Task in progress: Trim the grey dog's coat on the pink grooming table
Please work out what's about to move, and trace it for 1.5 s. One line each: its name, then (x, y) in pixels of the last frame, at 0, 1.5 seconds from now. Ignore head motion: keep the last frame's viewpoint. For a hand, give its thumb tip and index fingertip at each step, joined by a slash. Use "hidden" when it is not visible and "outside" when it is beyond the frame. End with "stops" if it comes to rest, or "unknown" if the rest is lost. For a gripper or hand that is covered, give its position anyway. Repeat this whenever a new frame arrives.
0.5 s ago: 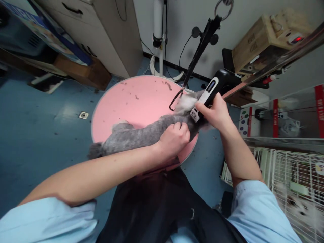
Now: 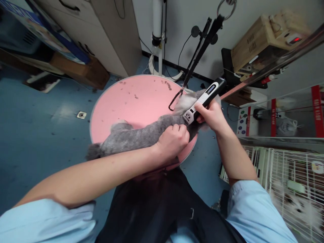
black and white electric clipper: (204, 101) (225, 119)
grey dog: (148, 135) (158, 129)
left hand: (184, 136)/(182, 136) (179, 138)/(183, 125)
right hand: (194, 104)/(198, 98) (212, 123)/(219, 116)

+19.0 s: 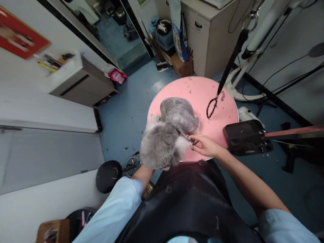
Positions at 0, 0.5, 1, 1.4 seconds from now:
metal grooming scissors: (187, 137) (164, 165) stops
purple grooming comb: hidden hidden (164, 147) (178, 147)

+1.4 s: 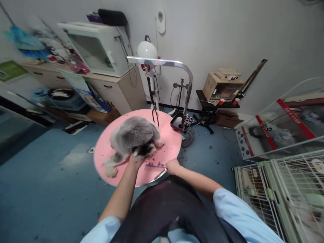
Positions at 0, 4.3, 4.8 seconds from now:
grey dog: (134, 138) (133, 127) (129, 139)
metal grooming scissors: (160, 175) hidden (165, 144)
purple grooming comb: (155, 165) (175, 137) (167, 146)
left hand: (137, 145)/(140, 142) (146, 125)/(145, 125) (128, 142)/(130, 144)
right hand: (167, 171)/(166, 169) (170, 148)/(168, 148) (161, 149)/(160, 152)

